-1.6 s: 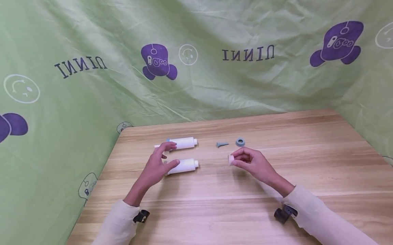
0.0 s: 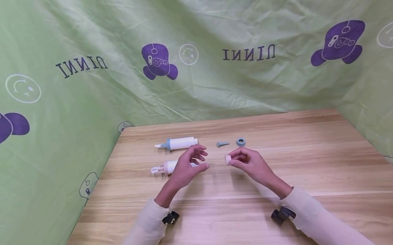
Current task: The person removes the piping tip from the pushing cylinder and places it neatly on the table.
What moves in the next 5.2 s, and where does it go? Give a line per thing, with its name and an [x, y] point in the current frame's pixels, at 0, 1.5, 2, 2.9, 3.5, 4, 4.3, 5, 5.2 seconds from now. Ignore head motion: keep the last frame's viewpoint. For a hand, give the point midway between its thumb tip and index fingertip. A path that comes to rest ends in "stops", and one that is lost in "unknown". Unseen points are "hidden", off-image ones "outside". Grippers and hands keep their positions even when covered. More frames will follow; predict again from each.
pink screw ring collar: [228, 160] [224, 161] [224, 161] [222, 160] [220, 159] [218, 161] [217, 162] [221, 163] [221, 163]
left hand: [207, 158] [222, 162] [224, 163] [221, 161] [219, 161] [217, 161] [217, 163] [220, 164] [221, 164]

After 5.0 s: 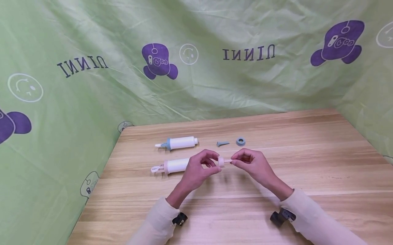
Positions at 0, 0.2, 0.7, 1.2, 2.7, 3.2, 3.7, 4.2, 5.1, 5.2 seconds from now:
pink screw ring collar: [221, 162] [221, 162] [223, 163] [223, 163] [223, 163] [224, 163] [227, 161] [230, 160] [240, 159] [241, 158]
pink piping tip: [227, 161] [227, 161] [226, 162] [226, 163] [221, 163] [220, 162] [219, 161] [221, 161] [225, 162] [225, 162]
right hand: [232, 161] [232, 161] [230, 163] [230, 163] [225, 163] [226, 163] [228, 162] [231, 161] [242, 158] [243, 158]

